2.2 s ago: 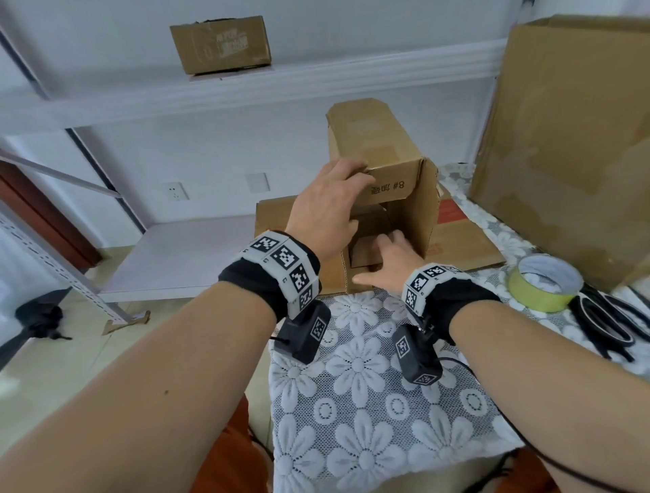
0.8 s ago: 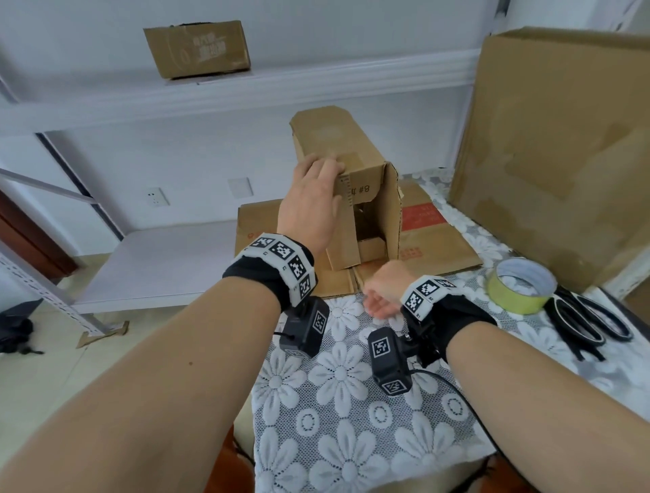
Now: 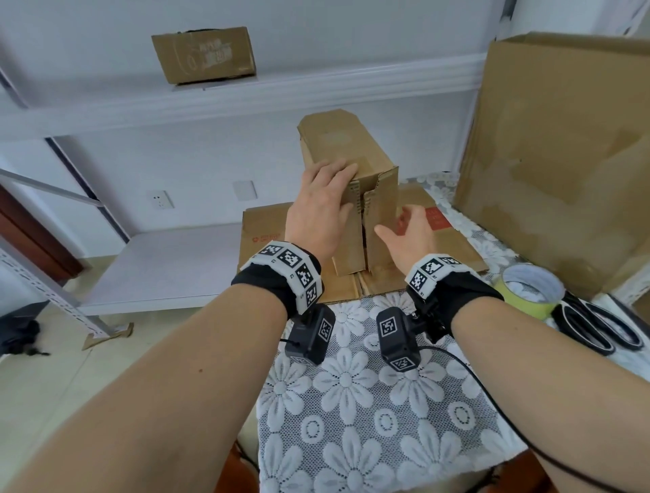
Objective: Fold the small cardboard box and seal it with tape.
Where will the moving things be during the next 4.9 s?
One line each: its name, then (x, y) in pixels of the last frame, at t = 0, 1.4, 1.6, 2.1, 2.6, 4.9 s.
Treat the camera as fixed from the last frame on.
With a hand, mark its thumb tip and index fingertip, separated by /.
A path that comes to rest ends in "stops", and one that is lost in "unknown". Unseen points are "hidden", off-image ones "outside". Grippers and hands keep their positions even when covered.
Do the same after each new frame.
small cardboard box: (351, 187) (336, 175) (320, 171) (373, 221) (385, 255) (381, 245)
left hand: (347, 204)/(349, 164) (354, 201)/(343, 162) (357, 195)/(333, 157) (337, 178)/(310, 134) (380, 275)/(371, 173) (422, 259)/(435, 187)
right hand: (378, 225)/(404, 208) (323, 221)/(396, 187) (316, 217)/(383, 167) (354, 244)/(335, 156) (368, 259)/(369, 194) (453, 261)/(454, 260)

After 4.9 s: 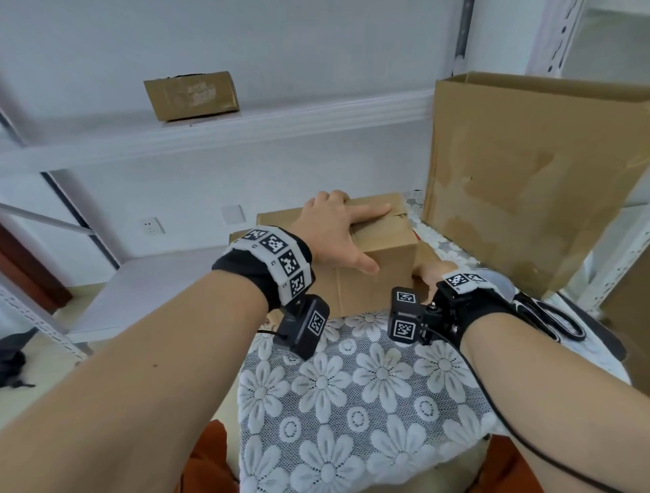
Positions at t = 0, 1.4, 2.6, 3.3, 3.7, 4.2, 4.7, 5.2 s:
small cardboard box: (345, 254) (357, 278) (356, 277) (353, 279) stops
left hand: (380, 265)/(389, 202) (405, 298)/(383, 233) (413, 294)/(388, 236) (393, 271)/(376, 250) (379, 275)/(341, 249) (385, 282)/(338, 231) (386, 288)/(350, 241) (387, 290)/(366, 248)
right hand: (416, 268)/(419, 268) (411, 227)/(395, 232) (403, 218)/(405, 208) (404, 233)/(410, 231) (412, 233)/(411, 230) (400, 233)/(406, 228) (415, 226)/(410, 234) (410, 238)/(407, 236)

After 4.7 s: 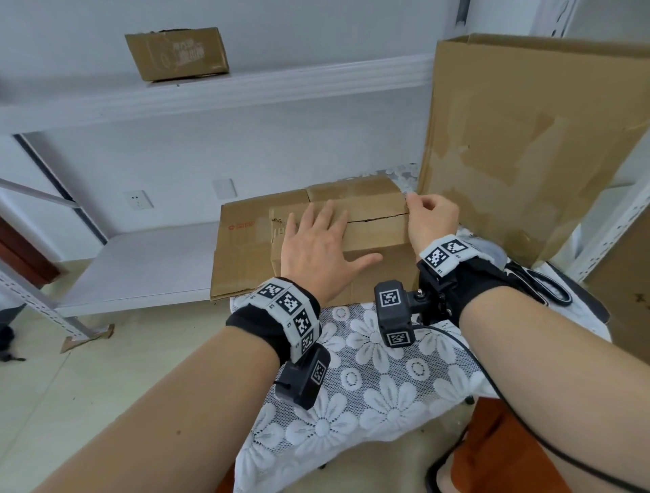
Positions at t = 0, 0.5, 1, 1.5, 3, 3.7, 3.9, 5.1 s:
small cardboard box: (345, 244) (345, 245) (348, 245) (348, 246) (324, 254) stops
yellow tape roll: (484, 251) (484, 251) (484, 251) (484, 251) (318, 179) (327, 187) (332, 191) (320, 186)
left hand: (382, 252)/(346, 206) (382, 255)/(361, 214) (402, 254)/(363, 216) (407, 253)/(367, 198) (341, 202)/(312, 182) (314, 185)/(300, 162) (332, 200)/(303, 164) (336, 209)/(300, 168)
right hand: (412, 192)/(406, 201) (407, 204)/(403, 202) (421, 201)/(418, 203) (457, 260)/(455, 267) (349, 204)/(327, 195) (361, 197)/(341, 184) (366, 199)/(343, 183) (316, 198)/(324, 184)

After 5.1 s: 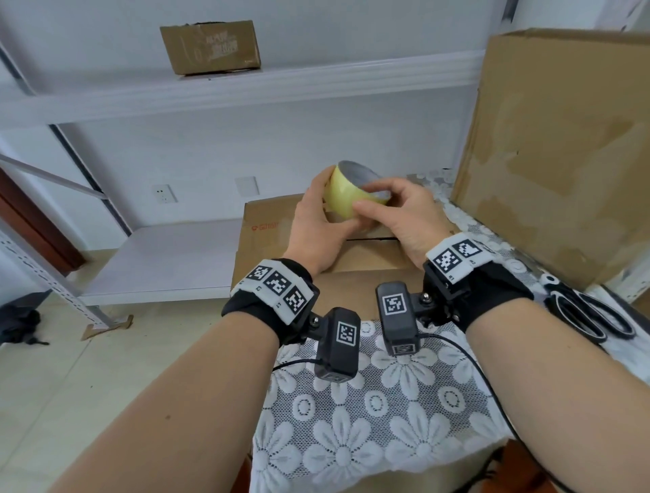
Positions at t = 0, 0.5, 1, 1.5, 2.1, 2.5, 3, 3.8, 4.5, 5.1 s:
left hand: (372, 216)/(334, 170) (371, 228)/(341, 178) (376, 230)/(339, 180) (381, 225)/(340, 188) (367, 223)/(329, 172) (380, 227)/(336, 171) (380, 225)/(342, 164) (371, 218)/(332, 165) (367, 222)/(332, 167) (366, 230)/(337, 162)
right hand: (351, 203)/(360, 188) (343, 216)/(357, 194) (338, 217)/(365, 175) (344, 206)/(363, 195) (347, 200)/(365, 180) (345, 198)/(365, 178) (347, 198)/(364, 177) (361, 192)/(355, 182) (347, 212)/(348, 208) (352, 210)/(354, 211)

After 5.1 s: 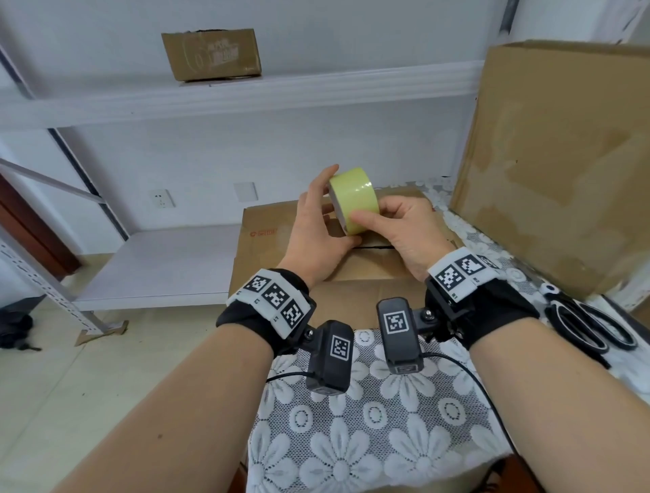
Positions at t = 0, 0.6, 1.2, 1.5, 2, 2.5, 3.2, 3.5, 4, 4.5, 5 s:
left hand: (366, 238)/(337, 169) (363, 235)/(333, 177) (366, 237)/(336, 177) (369, 237)/(335, 177) (372, 233)/(334, 179) (367, 234)/(332, 183) stops
right hand: (352, 218)/(354, 219) (343, 223)/(344, 215) (350, 220)/(348, 213) (352, 215)/(354, 212) (351, 216)/(349, 208) (353, 225)/(347, 225) (346, 222)/(347, 216) (353, 222)/(349, 217) (353, 217)/(354, 222) (351, 223)/(341, 219) (353, 227)/(348, 223)

